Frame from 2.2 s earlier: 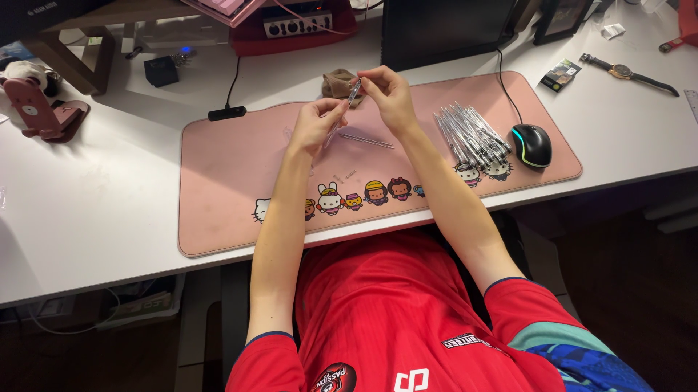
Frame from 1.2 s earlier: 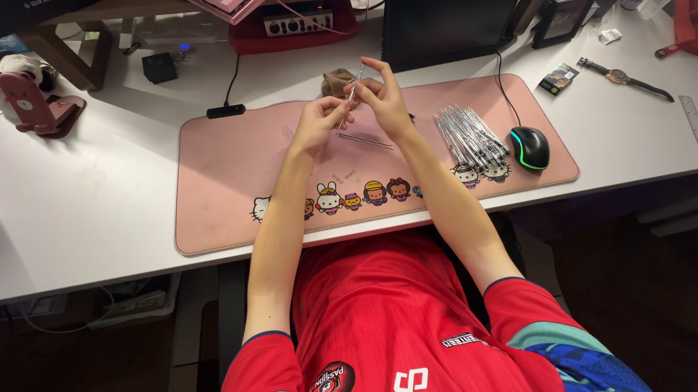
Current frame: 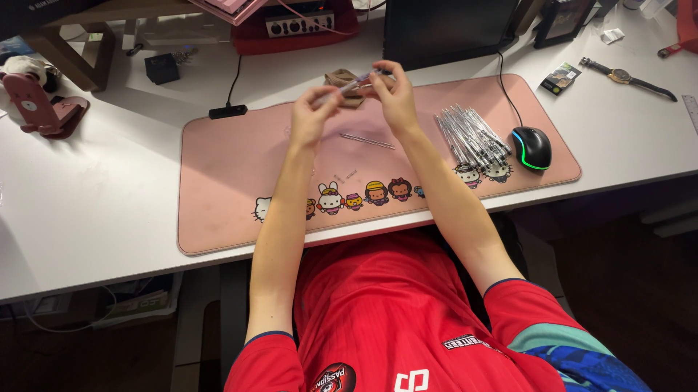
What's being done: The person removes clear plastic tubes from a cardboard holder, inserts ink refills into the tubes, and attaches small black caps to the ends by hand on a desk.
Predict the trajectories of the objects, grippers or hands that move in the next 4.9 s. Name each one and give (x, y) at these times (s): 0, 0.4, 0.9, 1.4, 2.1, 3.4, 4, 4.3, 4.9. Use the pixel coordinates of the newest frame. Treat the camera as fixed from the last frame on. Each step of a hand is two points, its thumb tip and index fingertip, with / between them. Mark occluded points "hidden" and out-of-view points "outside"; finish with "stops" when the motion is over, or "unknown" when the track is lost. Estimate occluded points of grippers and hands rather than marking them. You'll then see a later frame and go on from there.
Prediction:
clear pen with black end: (354, 84) (321, 100) (332, 103) (333, 101) (343, 117) (348, 110) (374, 78) (395, 56) (470, 137)
left hand: (338, 95)/(335, 89) (304, 80)/(313, 85) (315, 83)/(327, 91) (315, 83)/(327, 91) (350, 101)/(357, 107) (349, 97)/(363, 120) (302, 76)/(333, 83) (296, 76)/(326, 84) (274, 85)/(284, 99)
right hand: (371, 75)/(373, 68) (333, 116)/(326, 93) (342, 106)/(329, 96) (354, 92)/(332, 95) (356, 85)/(354, 90) (362, 80)/(353, 82) (398, 58)/(393, 69) (417, 64)/(423, 72) (477, 142)/(490, 144)

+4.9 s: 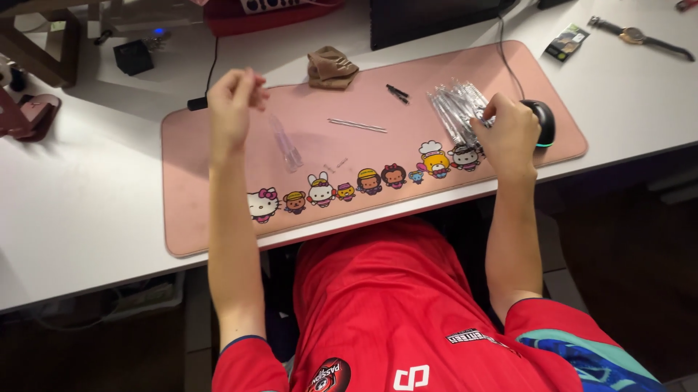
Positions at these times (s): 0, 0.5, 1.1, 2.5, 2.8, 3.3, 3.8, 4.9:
empty clear pen barrel: (282, 143) (282, 143) (247, 112) (339, 41) (346, 56) (336, 43) (350, 65) (330, 51)
brown cloth: (330, 69) (330, 69) (325, 69) (333, 60) (341, 53) (332, 58) (346, 50) (343, 56)
left hand: (250, 70)/(262, 84) (280, 143)/(268, 147) (249, 119)/(246, 124) (330, 69)/(326, 71) (342, 77)/(333, 84) (325, 68)/(321, 80) (346, 76)/(338, 91) (304, 58)/(307, 66)
right hand: (474, 118)/(488, 120) (390, 93)/(401, 80) (327, 50)/(330, 48) (335, 46)/(330, 53) (365, 30)/(352, 40) (332, 46)/(327, 56) (375, 28)/(362, 32) (362, 29)/(352, 25)

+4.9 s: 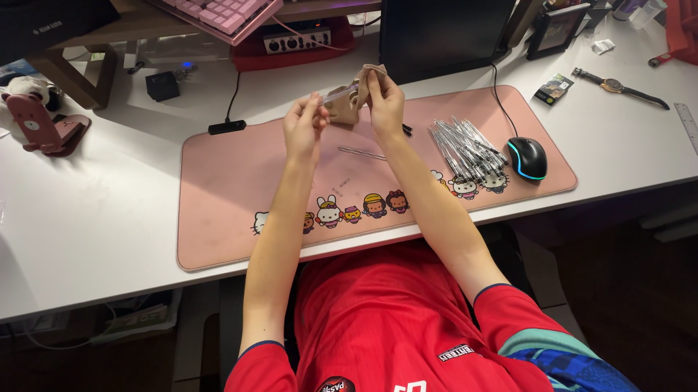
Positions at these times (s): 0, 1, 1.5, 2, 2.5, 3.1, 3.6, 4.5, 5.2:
empty clear pen barrel: (342, 90) (324, 92) (336, 101) (344, 102) (344, 100) (346, 99) (349, 99) (347, 100) (340, 101)
brown cloth: (354, 96) (352, 99) (351, 98) (350, 100) (347, 100) (351, 96) (354, 97) (353, 98) (345, 110)
left hand: (318, 95)/(320, 102) (320, 96)/(326, 89) (334, 104)/(335, 98) (345, 109)/(339, 111) (339, 106)/(337, 117) (340, 107)/(336, 118) (338, 107)/(336, 116) (335, 106)/(333, 118) (338, 109)/(332, 111)
right hand: (371, 73)/(362, 69) (359, 77)/(352, 80) (353, 81)/(345, 84) (351, 81)/(348, 84) (350, 82)/(345, 90) (352, 81)/(352, 84) (373, 70)/(360, 73) (367, 76)/(358, 76) (337, 90)/(335, 103)

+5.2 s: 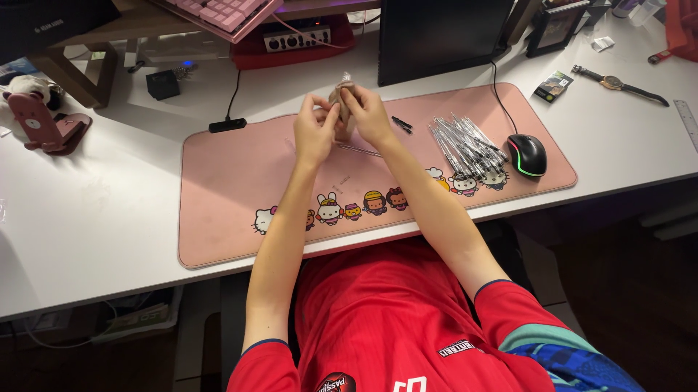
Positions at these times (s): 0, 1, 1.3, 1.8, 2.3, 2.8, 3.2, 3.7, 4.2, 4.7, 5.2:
empty clear pen barrel: (339, 98) (287, 85) (291, 89) (303, 89) (304, 87) (335, 99) (347, 116) stops
small metal pen spring: (344, 181) (344, 181) (344, 181) (343, 173) (342, 165) (370, 73) (380, 84) (376, 88) (375, 88) (370, 90) hidden
left hand: (338, 106)/(332, 108) (287, 89)/(290, 88) (290, 90)/(293, 89) (302, 91)/(303, 88) (304, 92)/(306, 90) (331, 103)/(343, 99) (346, 117)/(354, 114) stops
right hand: (337, 87)/(335, 100) (333, 105)/(336, 98) (349, 159)/(351, 159) (345, 172)/(349, 167) (350, 168)/(349, 169) (371, 75)/(368, 73) (380, 80)/(382, 80) (379, 84)/(381, 82) (377, 85)/(379, 85) (371, 91)/(371, 90) (365, 95)/(365, 88)

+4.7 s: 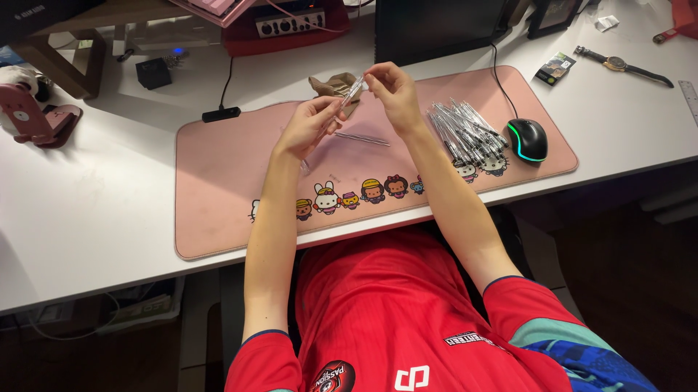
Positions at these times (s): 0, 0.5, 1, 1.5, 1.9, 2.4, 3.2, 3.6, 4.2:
empty clear pen barrel: (342, 106) (342, 102) (338, 107) (320, 107) (320, 107) (320, 105) (367, 160) stops
brown cloth: (337, 89) (337, 89) (337, 89) (337, 89) (337, 89) (337, 89) (337, 89) (337, 89) (324, 98)
thin ink refill: (363, 137) (363, 137) (363, 137) (363, 137) (357, 136) (363, 129) (399, 68) (378, 66) (289, 67)
left hand: (339, 102)/(348, 102) (338, 101)/(349, 99) (339, 103)/(343, 99) (320, 104)/(313, 85) (320, 101)/(312, 85) (319, 100)/(310, 84) (371, 160)/(373, 161) (367, 123)/(357, 122) (294, 85)/(298, 89)
right hand: (366, 76)/(366, 75) (360, 80)/(359, 73) (362, 82)/(361, 81) (360, 121)/(361, 123) (355, 127)/(359, 126) (359, 121)/(362, 123) (401, 64)/(398, 67) (379, 62)/(378, 65) (317, 90)/(325, 90)

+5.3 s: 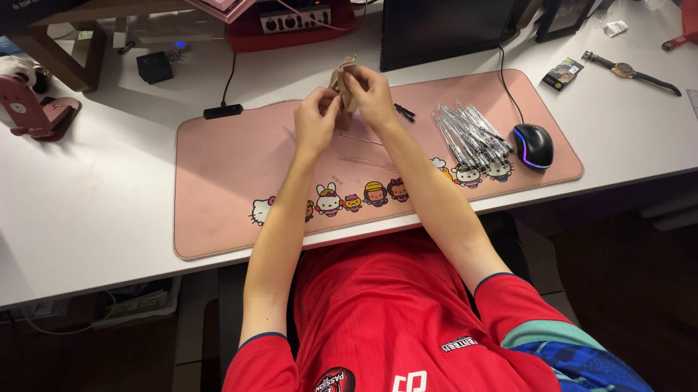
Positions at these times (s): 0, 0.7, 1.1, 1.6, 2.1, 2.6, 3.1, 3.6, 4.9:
brown cloth: (345, 91) (349, 84) (358, 82) (339, 92) (344, 88) (343, 91) (342, 89) (336, 92) (339, 93)
thin ink refill: (344, 78) (348, 86) (352, 78) (338, 77) (344, 86) (323, 77) (300, 77) (331, 86) (341, 67)
left hand: (337, 99)/(339, 102) (341, 100)/(343, 104) (338, 103)/(340, 106) (336, 97)/(336, 101) (338, 98)/(338, 101) (328, 83)/(323, 74) (307, 79)/(308, 77) (335, 87)/(326, 93) (336, 100)/(334, 93)
right hand: (345, 74)/(339, 73) (356, 62)/(351, 66) (378, 55)/(373, 58) (338, 77)/(334, 80) (352, 67)/(347, 70) (354, 67)/(347, 61) (354, 69)/(350, 66) (336, 79)/(329, 80) (338, 78)/(333, 80)

